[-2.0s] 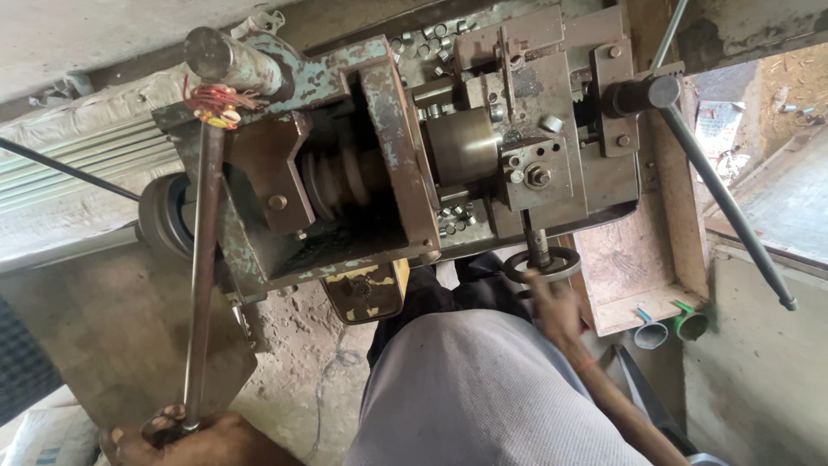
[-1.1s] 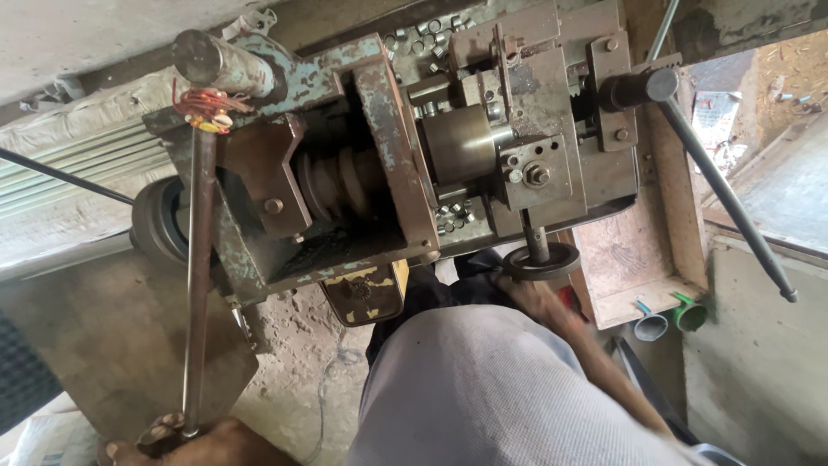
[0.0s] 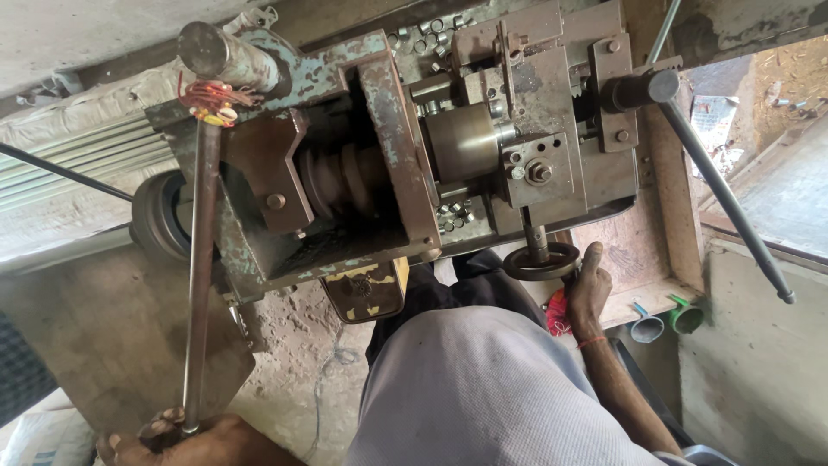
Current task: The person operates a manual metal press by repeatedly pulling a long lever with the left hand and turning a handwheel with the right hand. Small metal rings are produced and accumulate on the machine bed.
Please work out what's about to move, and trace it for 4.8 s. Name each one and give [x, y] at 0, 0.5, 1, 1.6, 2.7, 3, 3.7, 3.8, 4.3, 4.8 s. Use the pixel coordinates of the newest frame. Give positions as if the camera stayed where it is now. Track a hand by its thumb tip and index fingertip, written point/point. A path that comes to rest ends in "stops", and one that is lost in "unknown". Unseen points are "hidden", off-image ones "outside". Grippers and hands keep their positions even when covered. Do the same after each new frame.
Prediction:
left hand: [167, 409]/[126, 443] [131, 446]/[130, 431] [139, 441]/[131, 445] [113, 448]/[133, 433] [114, 442]/[129, 431] [117, 438]/[118, 444] [110, 444]/[111, 445] stops
right hand: [598, 246]/[569, 282] [513, 267]/[518, 271] [523, 276]/[522, 272] [539, 270]/[532, 264] [537, 268]/[529, 284] [544, 263]/[538, 263] [515, 282]/[509, 275] [535, 273]/[526, 268] [580, 254]/[550, 265] [593, 249]/[564, 283]

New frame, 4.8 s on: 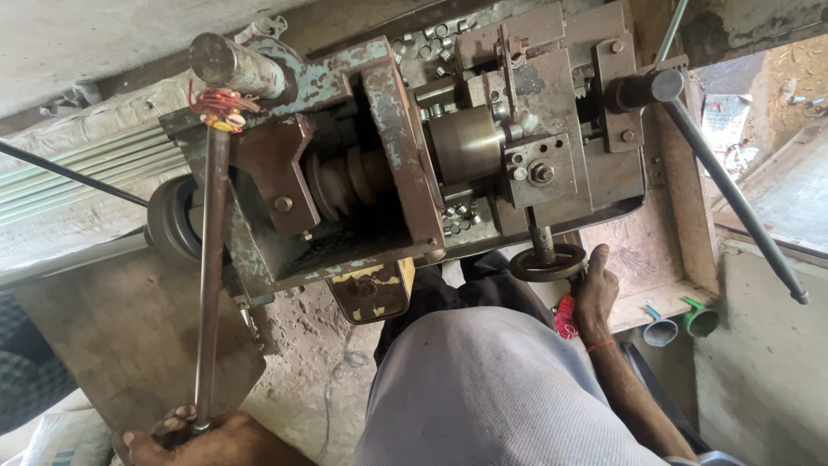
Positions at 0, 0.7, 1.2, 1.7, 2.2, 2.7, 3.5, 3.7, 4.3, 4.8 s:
left hand: [130, 439]/[135, 429] [184, 400]/[149, 425] [130, 436]/[126, 425] stops
right hand: [606, 250]/[577, 284] [534, 291]/[533, 289] [538, 284]/[531, 283] [578, 259]/[551, 274] [609, 244]/[577, 278] [543, 263]/[541, 261] [534, 281]/[527, 278] [551, 270]/[546, 269] [605, 248]/[573, 276] [547, 268]/[541, 286]

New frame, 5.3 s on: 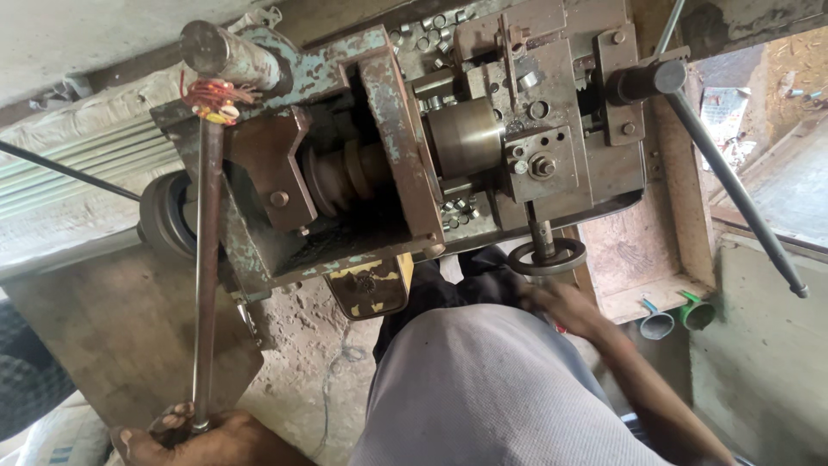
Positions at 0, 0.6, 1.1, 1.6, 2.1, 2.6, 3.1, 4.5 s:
left hand: [147, 418]/[126, 424] [124, 443]/[126, 423] [125, 442]/[133, 422] [126, 440]/[121, 424] [150, 423]/[124, 425] [183, 414]/[141, 433] [163, 417]/[131, 427] [157, 410]/[131, 432]
right hand: [538, 281]/[534, 283] [554, 270]/[549, 258] [592, 251]/[565, 255] [612, 240]/[580, 276] [547, 257]/[545, 261] [538, 261]/[528, 250] [544, 265]/[540, 264] [562, 261]/[557, 266]

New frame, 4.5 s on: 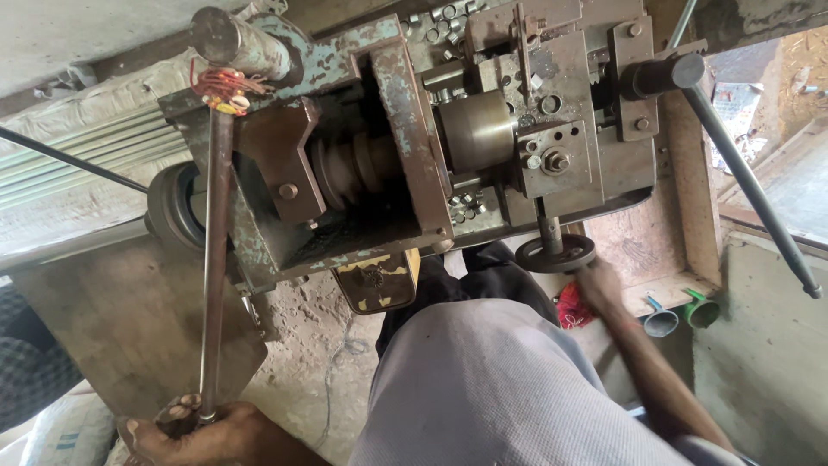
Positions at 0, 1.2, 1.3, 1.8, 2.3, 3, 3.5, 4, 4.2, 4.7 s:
left hand: [162, 399]/[137, 422] [172, 399]/[143, 418] [162, 405]/[134, 417] [156, 411]/[121, 424] [136, 430]/[129, 409] [175, 399]/[142, 423] [172, 407]/[143, 422] [142, 424]/[137, 409] [140, 423]/[137, 407] [166, 399]/[128, 419]
right hand: [568, 258]/[563, 263] [575, 254]/[554, 274] [602, 247]/[573, 265] [622, 238]/[591, 275] [555, 256]/[552, 252] [544, 273]/[530, 259] [557, 263]/[541, 279] [619, 236]/[584, 270] [608, 244]/[579, 274] [571, 265]/[563, 265]

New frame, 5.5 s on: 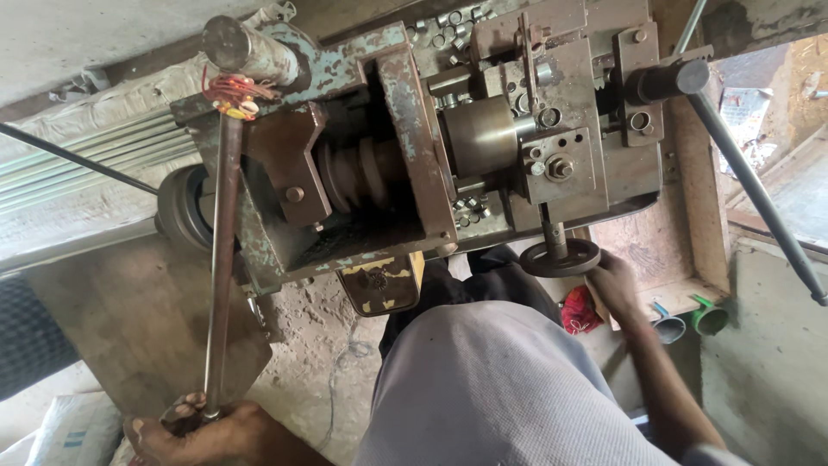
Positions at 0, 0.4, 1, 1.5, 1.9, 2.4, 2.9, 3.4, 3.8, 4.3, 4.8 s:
left hand: [182, 389]/[148, 413] [176, 412]/[147, 419] [144, 428]/[140, 414] [143, 423]/[144, 405] [164, 422]/[149, 418] [140, 428]/[140, 413] [140, 422]/[142, 407] [140, 426]/[142, 413] [143, 417]/[146, 403] [196, 407]/[159, 424] [156, 429]/[152, 417]
right hand: [563, 268]/[557, 261] [601, 253]/[574, 267] [620, 245]/[587, 281] [580, 265]/[575, 267] [548, 264]/[543, 252] [558, 268]/[556, 262] [616, 244]/[581, 260] [610, 245]/[581, 279] [566, 259]/[556, 263] [552, 263]/[537, 257] [551, 268]/[543, 263]

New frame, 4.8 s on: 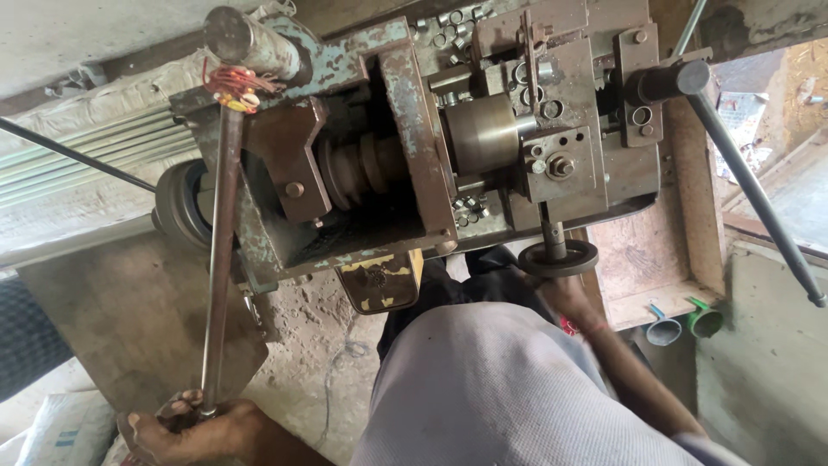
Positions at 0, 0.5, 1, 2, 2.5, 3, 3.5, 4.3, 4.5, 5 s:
left hand: [151, 424]/[147, 413] [139, 419]/[134, 401] [154, 413]/[137, 407] [183, 399]/[150, 417] [145, 415]/[146, 401] [144, 419]/[133, 403] [145, 417]/[136, 398] [173, 418]/[149, 411] [149, 415]/[131, 407] [146, 421]/[137, 408]
right hand: [548, 266]/[540, 261] [616, 242]/[578, 265] [591, 253]/[571, 279] [551, 274]/[538, 268] [564, 262]/[549, 288] [623, 242]/[583, 268] [534, 265]/[536, 273] [541, 268]/[533, 261] [562, 272]/[562, 255] [606, 252]/[575, 264]

